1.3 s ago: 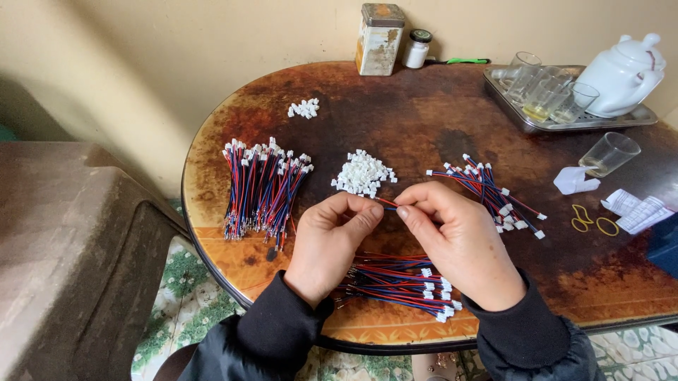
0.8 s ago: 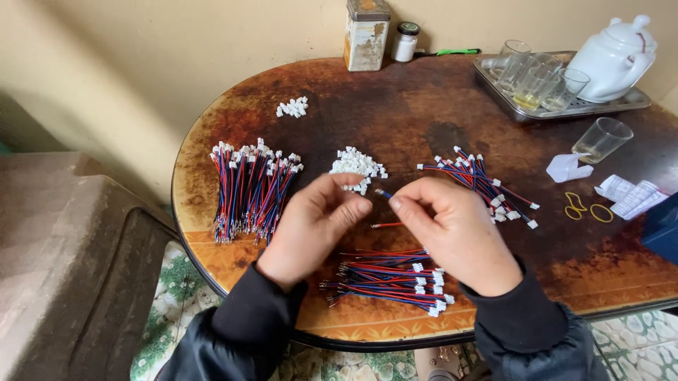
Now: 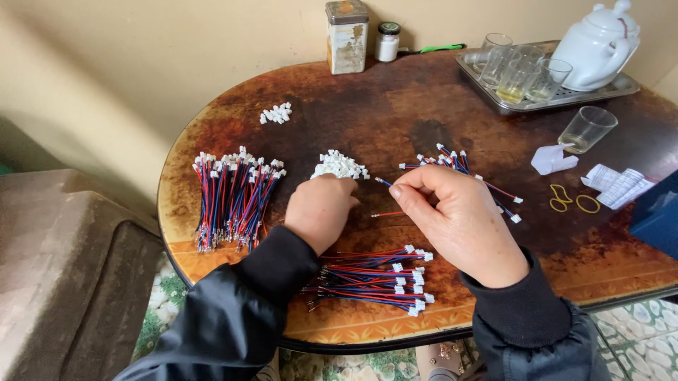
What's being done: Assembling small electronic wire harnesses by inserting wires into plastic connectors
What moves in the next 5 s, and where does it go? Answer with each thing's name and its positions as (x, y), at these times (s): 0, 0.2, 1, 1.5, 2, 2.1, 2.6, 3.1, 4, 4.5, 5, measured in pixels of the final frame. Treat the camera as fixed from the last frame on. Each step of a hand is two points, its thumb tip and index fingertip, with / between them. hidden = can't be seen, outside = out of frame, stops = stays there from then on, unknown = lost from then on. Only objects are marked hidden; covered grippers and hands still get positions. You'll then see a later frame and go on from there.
red and blue wire pair: (388, 184) (387, 185) (362, 209) (360, 214) (359, 214) (360, 215) (359, 214) stops
small white plastic connector: hidden hidden (345, 204) (349, 212) (349, 212) stops
left hand: (354, 201)/(349, 196) (354, 198)/(352, 202) (339, 197)/(354, 197) (340, 204)/(354, 207) (340, 205)/(353, 207) (342, 205)/(354, 207) (342, 205)/(355, 207) (343, 206)/(355, 207) stops
right hand: (401, 186)/(393, 191) (400, 186)/(391, 192) (373, 212)/(370, 220) (370, 216)/(367, 225) (370, 216)/(368, 223) (370, 217)/(370, 226) (371, 215)/(373, 225) (370, 215)/(372, 226) (365, 214)/(363, 219) stops

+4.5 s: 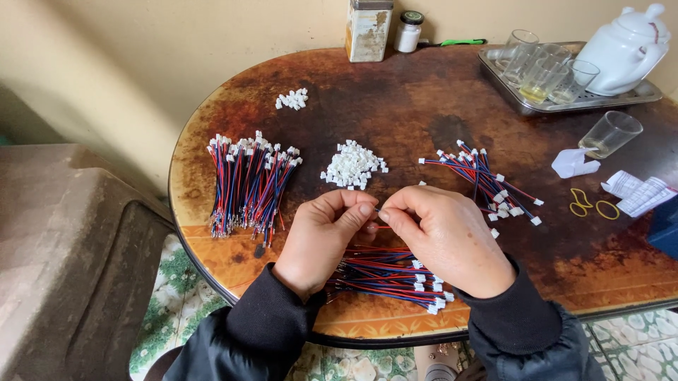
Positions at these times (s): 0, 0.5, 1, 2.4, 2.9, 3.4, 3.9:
red and blue wire pair: (380, 213) (379, 212) (376, 208) (371, 203) (374, 204) stops
small white plastic connector: (375, 208) (375, 208) (372, 206) (363, 200) stops
left hand: (370, 203)/(376, 203) (369, 202)/(375, 205) (366, 198)/(374, 202) (354, 197)/(363, 195) (356, 198)/(365, 196) stops
right hand: (387, 209)/(384, 214) (385, 208)/(382, 214) (383, 206)/(377, 211) (370, 222)/(368, 211) (376, 217)/(382, 216) (384, 206)/(389, 218) (387, 200)/(394, 214)

